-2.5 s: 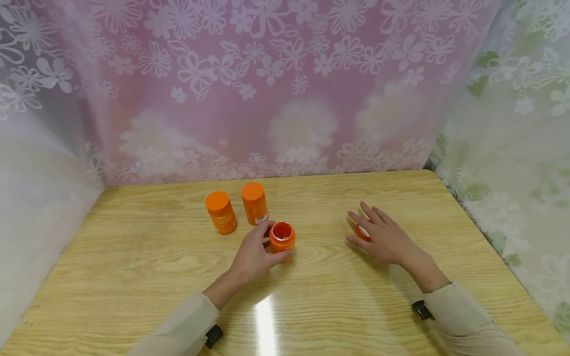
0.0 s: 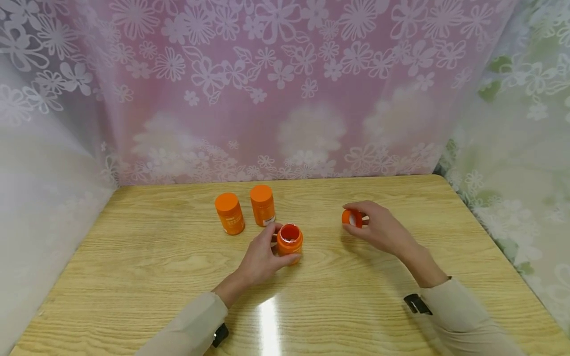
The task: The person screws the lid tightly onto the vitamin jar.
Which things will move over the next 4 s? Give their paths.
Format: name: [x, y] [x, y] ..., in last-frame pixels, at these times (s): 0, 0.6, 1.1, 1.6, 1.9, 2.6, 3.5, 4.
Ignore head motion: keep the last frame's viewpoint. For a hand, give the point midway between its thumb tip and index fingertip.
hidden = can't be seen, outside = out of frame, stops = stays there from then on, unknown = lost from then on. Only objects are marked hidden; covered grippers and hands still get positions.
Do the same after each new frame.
orange screw lid: [352, 220] [326, 211] [303, 212] [292, 220] [290, 226] [289, 231] stops
right hand: [349, 217] [324, 213] [304, 213] [298, 223] [298, 232] [298, 240] [286, 235] [289, 239]

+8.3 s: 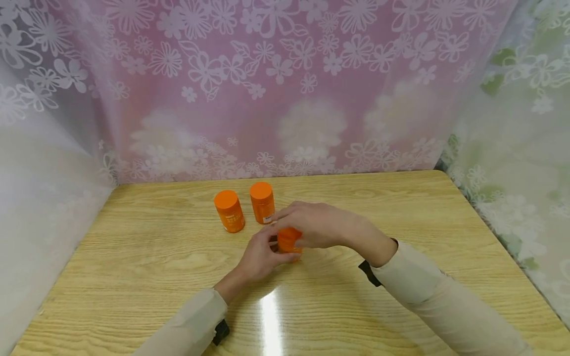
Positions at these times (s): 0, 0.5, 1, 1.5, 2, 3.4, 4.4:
orange vitamin jar: [289, 248] [287, 248] [286, 247] [287, 248] [285, 249] [295, 221] [303, 209]
orange screw lid: [289, 234] [285, 230] [288, 236] [285, 236] [283, 237] [297, 206] [305, 196]
left hand: [302, 239] [302, 241] [301, 238] [302, 239] [299, 240] [307, 217] [311, 205]
right hand: [289, 240] [287, 234] [284, 241] [286, 238] [284, 239] [310, 205] [357, 213]

